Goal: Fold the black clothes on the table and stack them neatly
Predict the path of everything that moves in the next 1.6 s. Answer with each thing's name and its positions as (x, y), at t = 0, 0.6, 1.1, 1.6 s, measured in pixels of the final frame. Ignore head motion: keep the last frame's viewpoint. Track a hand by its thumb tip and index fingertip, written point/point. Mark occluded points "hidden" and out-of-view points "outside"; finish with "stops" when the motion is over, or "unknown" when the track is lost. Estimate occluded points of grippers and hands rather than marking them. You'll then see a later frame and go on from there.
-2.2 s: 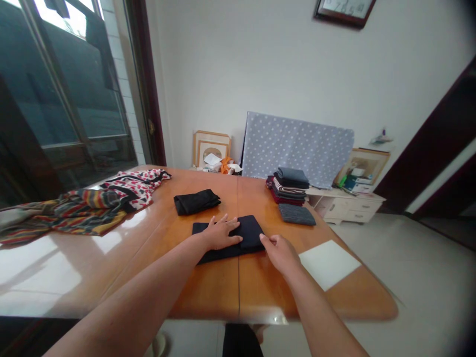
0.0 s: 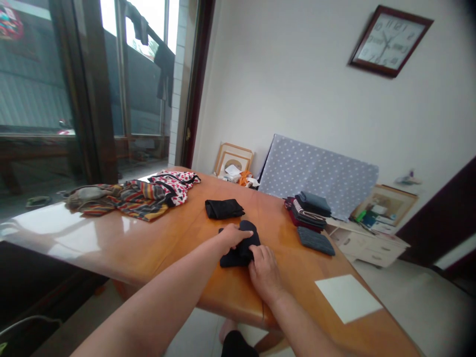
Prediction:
left hand: (253, 232)/(245, 237) (235, 237)/(233, 234) (230, 236)/(224, 226) (245, 248)/(240, 235)
right hand: (256, 262)/(249, 250) (257, 257)/(253, 249) (256, 257)/(249, 247) (261, 254)/(254, 245)

